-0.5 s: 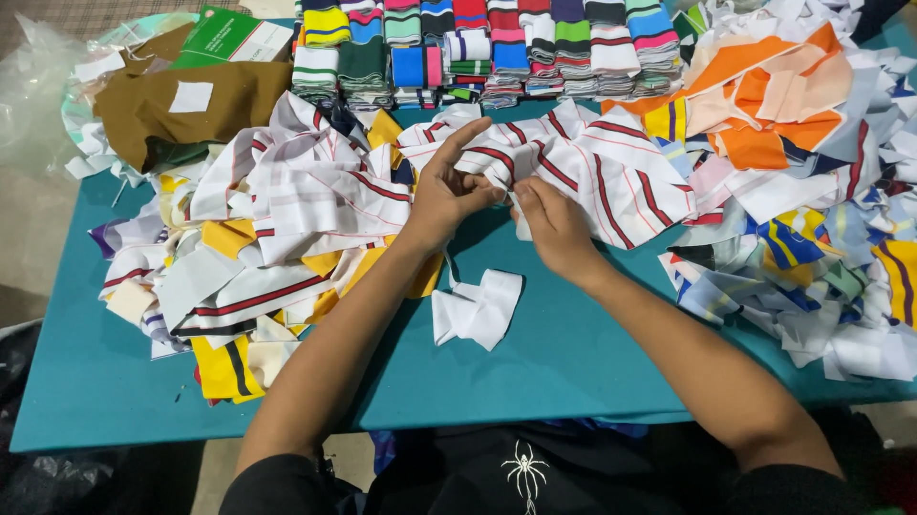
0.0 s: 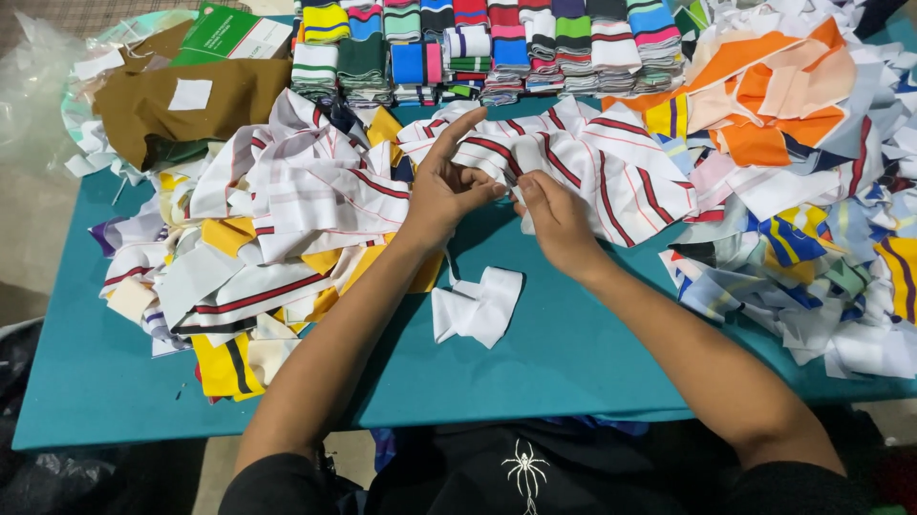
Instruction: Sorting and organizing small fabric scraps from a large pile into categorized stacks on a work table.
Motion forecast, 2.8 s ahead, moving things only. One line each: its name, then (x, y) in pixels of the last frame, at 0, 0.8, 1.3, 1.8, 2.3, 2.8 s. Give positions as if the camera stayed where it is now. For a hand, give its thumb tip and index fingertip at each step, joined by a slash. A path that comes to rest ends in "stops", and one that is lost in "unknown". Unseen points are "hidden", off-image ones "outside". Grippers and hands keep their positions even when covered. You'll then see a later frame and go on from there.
small thread snips with white grip: (523, 207) (525, 209) (526, 210) (567, 151) (544, 194) (522, 217)
left hand: (506, 189)/(483, 108) (516, 207)/(500, 116) (516, 219)/(505, 119) (468, 164)/(468, 124) (481, 168)/(478, 119) (497, 190)/(493, 124)
right hand: (528, 175)/(516, 210) (526, 172)/(526, 212) (527, 175)/(522, 215) (564, 182)/(582, 150) (552, 172)/(528, 174) (525, 190)/(505, 214)

